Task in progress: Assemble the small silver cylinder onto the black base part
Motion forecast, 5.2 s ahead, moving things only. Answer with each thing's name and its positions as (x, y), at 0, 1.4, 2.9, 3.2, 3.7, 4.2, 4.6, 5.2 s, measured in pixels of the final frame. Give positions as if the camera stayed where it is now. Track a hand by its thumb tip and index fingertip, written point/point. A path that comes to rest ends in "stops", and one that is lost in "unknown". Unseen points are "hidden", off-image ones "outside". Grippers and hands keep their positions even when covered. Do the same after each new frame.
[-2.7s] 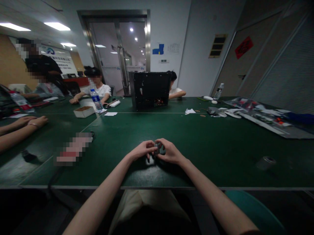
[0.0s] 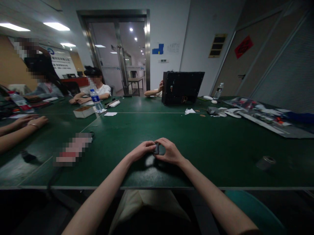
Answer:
small silver cylindrical motor: (157, 149) (155, 149) (155, 151) (156, 150) (231, 139) (235, 142) (239, 145) (239, 145)
tiny metal piece: hidden hidden hidden hidden (163, 152) (163, 152) (164, 152) (161, 145)
left hand: (156, 147)/(158, 148) (157, 154)/(158, 149) (151, 152)/(155, 147) (146, 147)/(150, 144) (147, 148)/(151, 145) stops
right hand: (157, 155)/(154, 144) (157, 148)/(155, 147) (163, 149)/(159, 147) (156, 154)/(153, 148) (232, 141)/(230, 137) unknown

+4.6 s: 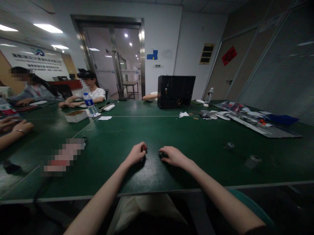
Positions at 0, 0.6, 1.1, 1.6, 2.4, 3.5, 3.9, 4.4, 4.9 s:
larger silver cylindrical motor: (253, 161) (253, 161) (253, 161) (253, 161) (253, 161) (253, 161) (253, 161) (253, 161) (215, 153)
tiny metal piece: (160, 155) (157, 149) (157, 148) (156, 148) (154, 152) hidden hidden hidden hidden
right hand: (163, 159)/(159, 154) (158, 146)/(156, 149) (158, 148)/(158, 146) (158, 147)/(156, 147) (155, 151)/(154, 151) (234, 144)/(233, 143) (233, 144)/(232, 143) (234, 144)/(236, 141) (222, 155)/(217, 148)

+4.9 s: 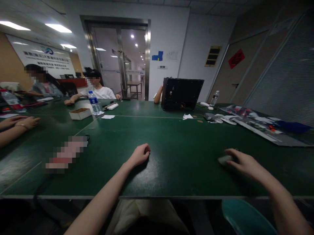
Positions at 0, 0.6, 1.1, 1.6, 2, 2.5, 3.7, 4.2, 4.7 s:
larger silver cylindrical motor: (226, 160) (156, 156) (153, 155) (154, 149) (153, 147) (155, 147) (155, 149) (155, 151) (154, 152)
left hand: (148, 153)/(150, 153) (149, 150)/(149, 152) (152, 148)/(152, 150) (155, 158)/(156, 144) (154, 153)/(153, 141) (155, 150)/(153, 142) (156, 153)/(155, 143) (156, 153)/(154, 145) (155, 154)/(153, 151)
right hand: (229, 161)/(225, 154) (157, 163)/(150, 150) (154, 163)/(153, 152) (154, 154)/(157, 145) (154, 156)/(155, 143) (155, 154)/(154, 145) (157, 157)/(156, 145) (155, 161)/(153, 146) (156, 160)/(153, 146)

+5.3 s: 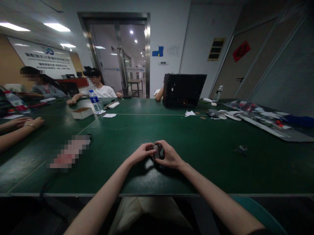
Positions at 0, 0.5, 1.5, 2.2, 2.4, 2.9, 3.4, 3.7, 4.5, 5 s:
left hand: (157, 152)/(158, 149) (158, 151)/(157, 150) (157, 153)/(159, 150) (157, 159)/(157, 151) (157, 159)/(158, 152) (156, 160)/(158, 152) (156, 159)/(155, 150) stops
right hand: (157, 159)/(155, 145) (155, 161)/(155, 144) (156, 160)/(154, 145) (157, 152)/(154, 149) (157, 152)/(154, 150) (156, 150)/(155, 151) stops

